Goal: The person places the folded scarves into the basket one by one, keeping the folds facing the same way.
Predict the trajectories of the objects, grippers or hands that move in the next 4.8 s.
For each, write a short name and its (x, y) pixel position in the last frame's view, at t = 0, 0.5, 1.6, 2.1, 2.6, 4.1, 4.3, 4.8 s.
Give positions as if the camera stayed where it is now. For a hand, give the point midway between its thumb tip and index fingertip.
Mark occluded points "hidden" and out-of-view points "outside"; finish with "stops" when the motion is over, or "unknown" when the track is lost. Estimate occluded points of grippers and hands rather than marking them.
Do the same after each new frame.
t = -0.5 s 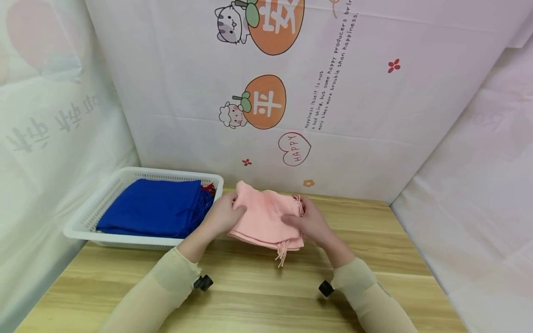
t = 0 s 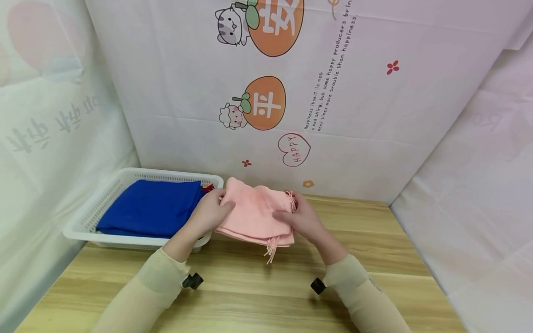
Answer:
pink fringed scarf: (254, 213) (239, 208) (203, 201) (189, 198) (175, 198) (148, 197) (148, 197) (148, 202)
left hand: (236, 198) (220, 196) (184, 189) (171, 186) (158, 186) (129, 186) (128, 187) (122, 190)
right hand: (282, 204) (269, 200) (237, 193) (223, 190) (211, 188) (183, 185) (182, 186) (183, 190)

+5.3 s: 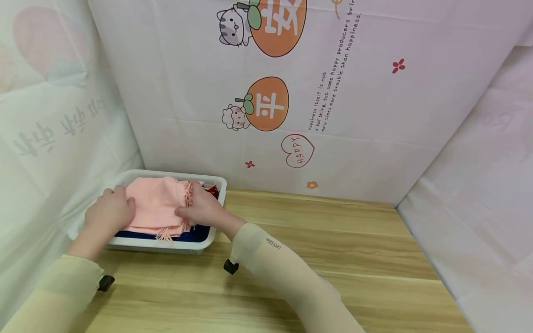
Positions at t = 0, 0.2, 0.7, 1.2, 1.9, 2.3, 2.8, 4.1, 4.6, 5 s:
left hand: (131, 195) (138, 195) (149, 197) (150, 198) (150, 199) (150, 198) (150, 198) (151, 198) (156, 198) (163, 196)
right hand: (187, 194) (188, 193) (188, 193) (187, 190) (183, 199) (180, 196) (188, 197) (204, 192) (192, 189) (171, 193)

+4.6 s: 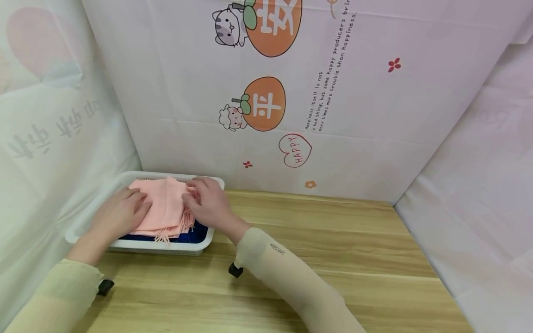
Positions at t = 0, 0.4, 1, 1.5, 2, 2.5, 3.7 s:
right hand: (190, 190) (168, 194) (166, 206) (170, 212) (174, 215) (176, 217) unknown

